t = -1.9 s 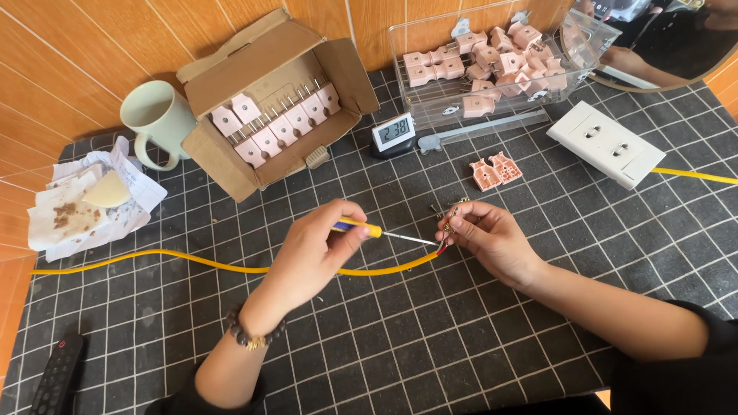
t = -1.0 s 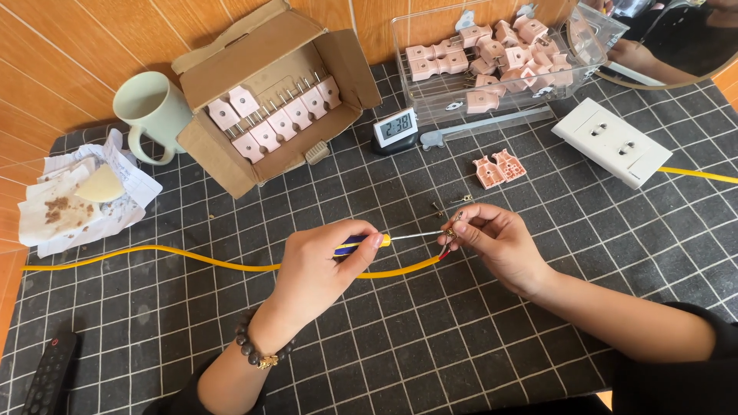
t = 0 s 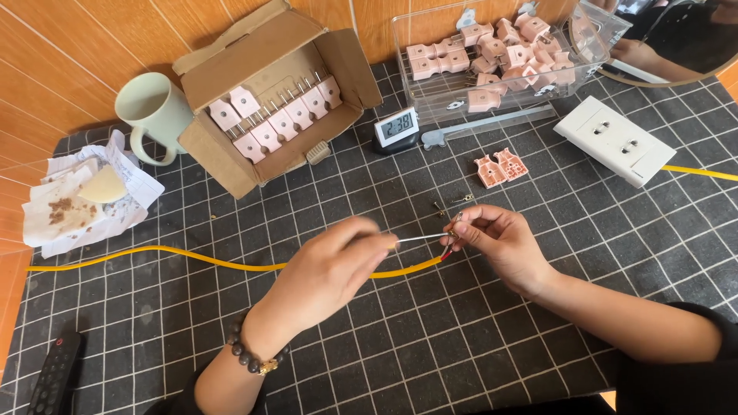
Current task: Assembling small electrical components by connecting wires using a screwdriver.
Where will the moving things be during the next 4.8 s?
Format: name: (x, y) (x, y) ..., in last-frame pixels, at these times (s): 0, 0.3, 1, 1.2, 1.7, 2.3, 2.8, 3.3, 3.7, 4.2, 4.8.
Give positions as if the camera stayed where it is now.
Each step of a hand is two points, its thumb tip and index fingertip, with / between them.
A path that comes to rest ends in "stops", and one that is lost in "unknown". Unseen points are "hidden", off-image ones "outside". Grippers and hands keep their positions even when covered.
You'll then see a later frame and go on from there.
yellow-handled screwdriver: (391, 242) (387, 243) (368, 217) (359, 222) (356, 227) stops
metal plug pin: (454, 225) (454, 225) (453, 223) (454, 223) (428, 183) (422, 188) stops
metal plug pin: (464, 198) (464, 198) (464, 198) (464, 198) hidden hidden hidden hidden (452, 218) (459, 218) (451, 226)
left hand: (378, 253)/(396, 244) (375, 252)/(390, 245) (363, 223)/(372, 214) (357, 230)/(363, 217) (400, 252)/(407, 239) (390, 246)/(401, 228) (399, 255)/(413, 248) (424, 281)/(434, 265) (434, 295)/(439, 266) (445, 307)/(455, 271) (434, 277)/(441, 273)
right hand: (457, 224)/(453, 222) (456, 225)/(454, 223) (456, 220)/(452, 219) (459, 216)/(454, 215) (454, 217)/(447, 201) (460, 213)/(458, 209) (445, 237)/(437, 234) (442, 249)/(436, 244) (464, 211)/(459, 211) (464, 213)/(461, 211) (452, 229)/(449, 218)

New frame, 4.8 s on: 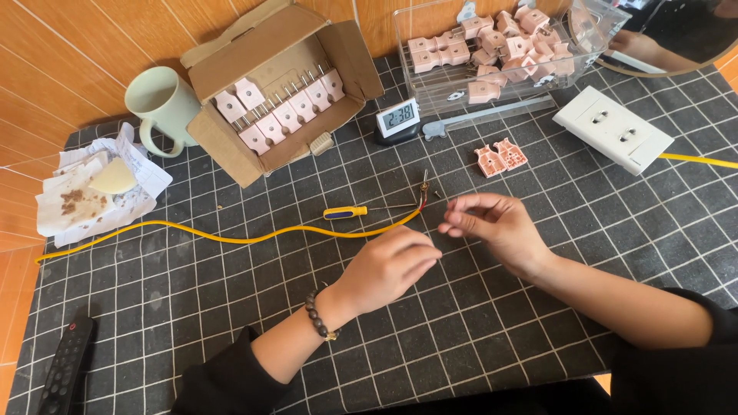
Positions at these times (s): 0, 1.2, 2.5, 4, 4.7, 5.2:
yellow-handled screwdriver: (361, 210) (361, 210) (357, 185) (383, 222) (378, 219) (354, 194)
metal plug pin: (450, 212) (440, 241) (454, 209) (457, 214) (455, 211) (463, 198)
left hand: (432, 260)/(439, 256) (428, 253)/(440, 243) (343, 192)/(357, 179) (374, 226)/(381, 221) (372, 224)/(379, 217) (384, 235)/(382, 225)
right hand: (450, 215)/(447, 205) (433, 249)/(434, 247) (454, 212)/(452, 205) (455, 215)/(452, 210) (453, 213)/(452, 209) (462, 197)/(459, 196)

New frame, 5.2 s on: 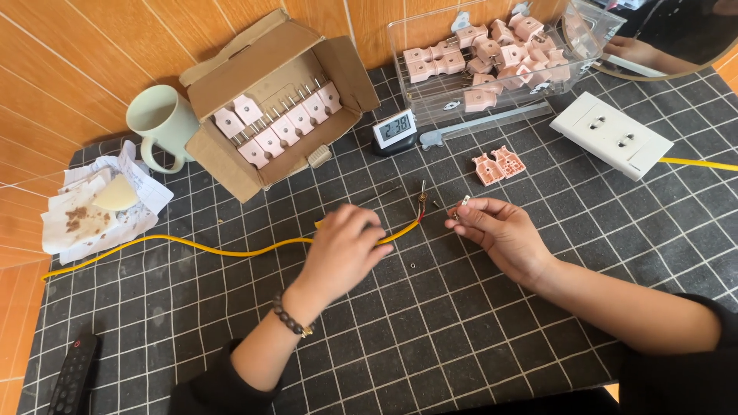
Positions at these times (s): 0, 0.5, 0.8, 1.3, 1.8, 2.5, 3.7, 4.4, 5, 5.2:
yellow cable with stripped end: (242, 254) (252, 273) (253, 275) (254, 275) (254, 276) (250, 277) (250, 269) (251, 258) stops
metal plug pin: (422, 193) (445, 191) (453, 204) (452, 213) (451, 210) (443, 203) (439, 196) (442, 210) stops
left hand: (383, 247)/(380, 237) (407, 260)/(414, 250) (407, 268)/(418, 256) (404, 266)/(413, 256) (404, 265)/(414, 257) (394, 256)/(407, 250) (394, 252)/(401, 242) (369, 230)/(375, 225) (348, 208)/(350, 190) (360, 226)/(369, 207)
right hand: (460, 207)/(457, 206) (467, 202)/(463, 201) (462, 209)/(461, 206) (462, 212)/(460, 208) (462, 209)/(458, 203) (464, 204)/(458, 202) (465, 206)/(457, 206) (456, 222)/(453, 218) stops

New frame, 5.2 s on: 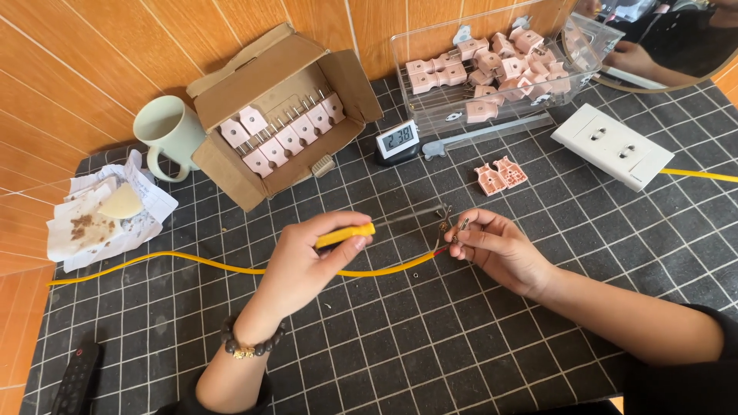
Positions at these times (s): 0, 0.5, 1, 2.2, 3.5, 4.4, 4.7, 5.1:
yellow-handled screwdriver: (366, 229) (376, 259) (373, 258) (388, 258) (357, 232) stops
yellow cable with stripped end: (249, 271) (248, 272) (248, 272) (249, 274) (253, 276) (253, 280) (252, 291) (252, 304)
metal plug pin: (460, 231) (460, 239) (457, 242) (455, 238) (443, 211) (467, 219) stops
pink plug shell half: (511, 172) (511, 172) (511, 172) (511, 172) (513, 175) (461, 226) (461, 222) (458, 228)
left hand: (363, 238)/(372, 218) (369, 252)/(380, 255) (366, 248)/(378, 262) (386, 261)/(389, 253) (411, 270)/(417, 252) (409, 269)/(432, 251) (408, 267)/(427, 253) (406, 277)/(429, 261)
right hand: (458, 233)/(457, 226) (458, 241)/(458, 235) (456, 245)/(457, 240) (457, 240)/(459, 237) (510, 181)/(518, 164) (455, 236)/(440, 215) (462, 240)/(442, 210) (456, 236)/(438, 214)

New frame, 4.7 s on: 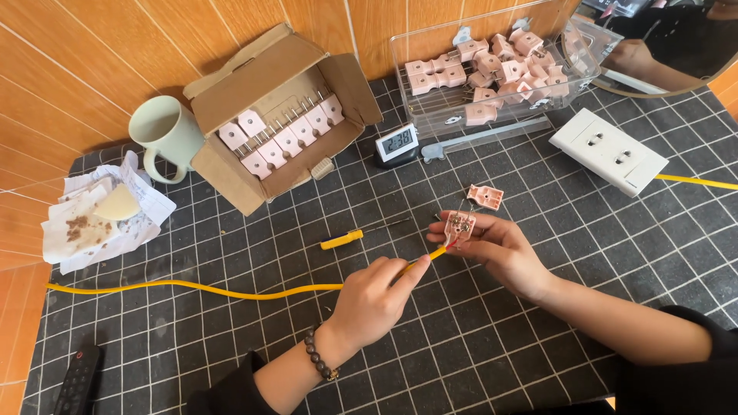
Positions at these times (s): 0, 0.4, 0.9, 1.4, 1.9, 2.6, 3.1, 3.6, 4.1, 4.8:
yellow cable with stripped end: (254, 296) (254, 309) (256, 320) (254, 312) (259, 326) (257, 325) (249, 317) (262, 315) (243, 314) (229, 308)
metal plug pin: (455, 221) (453, 224) (453, 225) (446, 226) (429, 269) (429, 259) (431, 253) (432, 249) stops
metal plug pin: (466, 224) (464, 227) (465, 227) (462, 227) (442, 267) (440, 262) (442, 255) (444, 248) (445, 242) (445, 242)
pink plug shell half: (459, 228) (456, 234) (451, 237) (449, 240) (438, 284) (435, 281) (440, 268) (443, 269) (440, 265) (440, 263)
pink plug shell half: (485, 196) (485, 196) (485, 196) (485, 196) (485, 196) (485, 196) (504, 197) (484, 194) (464, 191) (464, 191)
left hand: (407, 271)/(426, 258) (405, 280)/(428, 265) (413, 286)/(428, 268) (404, 293)/(430, 272) (424, 274)/(431, 256) (432, 260)/(439, 244) (500, 227)/(504, 227) (487, 217)/(483, 218) (455, 193)/(440, 194) (418, 217)/(412, 218)
right hand: (460, 245)/(440, 215) (454, 242)/(437, 219) (458, 230)/(435, 223) (454, 235)/(431, 230) (420, 282)/(414, 293) (423, 274)/(417, 281) (430, 259)/(420, 266) (430, 255)/(422, 260) (434, 255)/(418, 255) (436, 255)/(419, 255)

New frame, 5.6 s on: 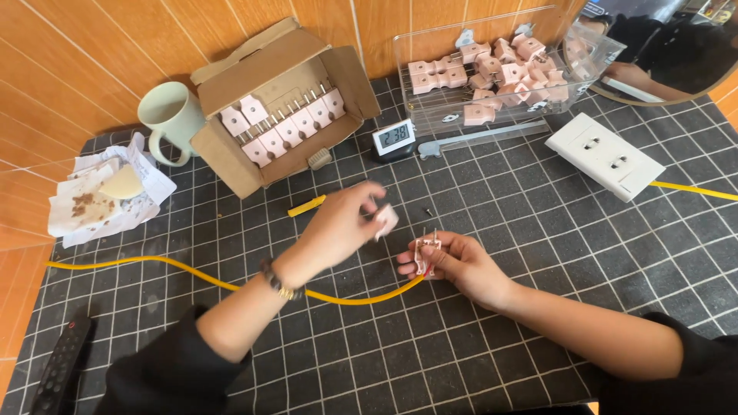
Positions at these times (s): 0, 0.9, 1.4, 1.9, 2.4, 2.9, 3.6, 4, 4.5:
yellow cable with stripped end: (233, 288) (241, 276) (237, 277) (241, 280) (240, 278) (239, 276) (233, 270) (233, 271) (239, 298)
metal plug pin: (422, 237) (434, 219) (423, 232) hidden hidden hidden hidden hidden hidden
metal plug pin: (435, 236) (445, 221) (434, 232) (434, 234) hidden hidden hidden hidden hidden
pink plug shell half: (426, 256) (433, 239) (427, 251) (435, 250) (431, 255) (433, 251) (420, 281) (419, 281) (437, 236)
pink plug shell half: (385, 220) (377, 233) (379, 240) (418, 258) (421, 256) (426, 251) (418, 272) (417, 272) (434, 229)
left hand: (380, 224)/(382, 194) (396, 274)/(416, 260) (373, 257)/(389, 238) (419, 283)/(425, 261) (419, 273)/(427, 255) (413, 270)/(428, 258) (422, 290)/(427, 245) (422, 287)/(428, 253) (408, 287)/(420, 279)
right hand: (423, 246)/(406, 247) (432, 228)/(416, 225) (422, 243)/(407, 242) (421, 249)/(410, 239) (421, 271)/(406, 236) (415, 271)/(408, 233) (416, 293)/(407, 264) (417, 294)/(410, 278) (432, 229)/(419, 221)

